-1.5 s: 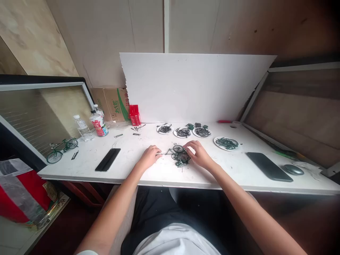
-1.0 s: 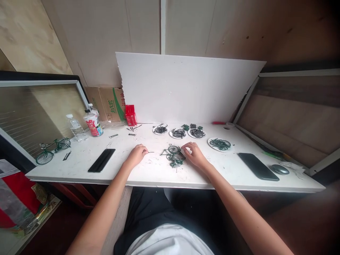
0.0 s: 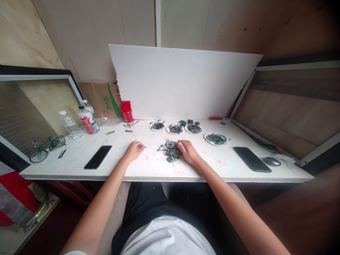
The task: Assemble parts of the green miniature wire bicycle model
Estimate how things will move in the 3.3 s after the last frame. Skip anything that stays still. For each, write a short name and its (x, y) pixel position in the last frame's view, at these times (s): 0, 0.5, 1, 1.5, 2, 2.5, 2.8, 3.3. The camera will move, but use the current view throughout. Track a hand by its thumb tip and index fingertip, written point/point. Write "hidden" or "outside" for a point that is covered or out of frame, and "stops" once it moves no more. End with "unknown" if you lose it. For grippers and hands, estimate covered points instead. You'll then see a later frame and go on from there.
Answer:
left hand: (144, 146)/(144, 148) (144, 147)/(144, 148) (151, 147)/(152, 144) (161, 154)/(164, 150) (158, 154)/(161, 152) (158, 151)/(159, 152) (155, 149)/(157, 149) (155, 151)/(156, 152)
right hand: (179, 143)/(177, 147) (180, 142)/(175, 146) (181, 143)/(175, 147) (181, 142)/(175, 149) (181, 141)/(178, 148) (179, 143)/(178, 149) (171, 155)/(172, 148) (171, 155)/(172, 149)

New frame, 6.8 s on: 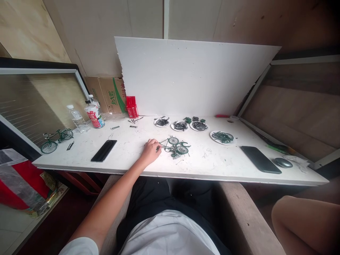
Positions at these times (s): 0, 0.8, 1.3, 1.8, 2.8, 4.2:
miniature bicycle front wheel with green fork: (182, 149) (181, 149) (182, 148) (183, 142) (184, 146) (182, 150)

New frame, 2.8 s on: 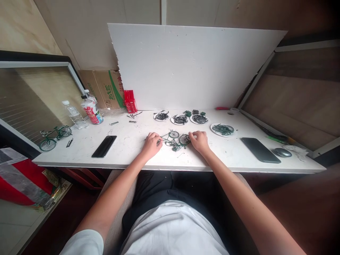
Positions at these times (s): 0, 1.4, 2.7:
right hand: (189, 132)/(190, 138) (176, 145)/(178, 144) (183, 134)/(184, 134)

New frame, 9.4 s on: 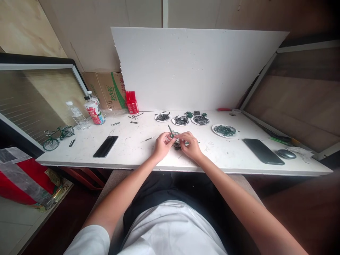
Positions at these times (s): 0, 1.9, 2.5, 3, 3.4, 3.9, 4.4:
green miniature bicycle frame with rear wheel: (173, 134) (172, 134) (172, 133) (172, 133) (174, 131) (171, 131) (164, 136)
right hand: (181, 140)/(174, 138) (178, 137)/(178, 137) (177, 138)/(177, 137) (178, 138)/(178, 137) (180, 136)/(180, 136) (180, 133)/(180, 133) (175, 138)/(173, 138)

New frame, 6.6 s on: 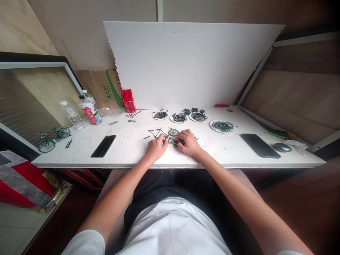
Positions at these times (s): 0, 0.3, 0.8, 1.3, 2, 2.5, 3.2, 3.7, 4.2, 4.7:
green miniature bicycle frame with rear wheel: (158, 134) (158, 133) (160, 134) (161, 134) (163, 135) (164, 134) (165, 132) (168, 132) (163, 132) (166, 138)
left hand: (167, 140)/(166, 139) (166, 139)/(166, 139) (167, 140)/(167, 140) (167, 142)/(168, 141) (167, 143)/(168, 140) (167, 143)/(168, 141) (171, 144)/(169, 138) (170, 141)/(171, 133) (167, 136)/(165, 136) (168, 138)/(162, 133)
right hand: (180, 143)/(176, 142) (178, 143)/(174, 141) (175, 138)/(173, 137) (174, 136)/(173, 134) (173, 138)/(172, 136) (173, 138)/(173, 137) (175, 137)/(175, 135) (176, 134)/(177, 134) (174, 139)/(172, 138) (174, 140)/(172, 139)

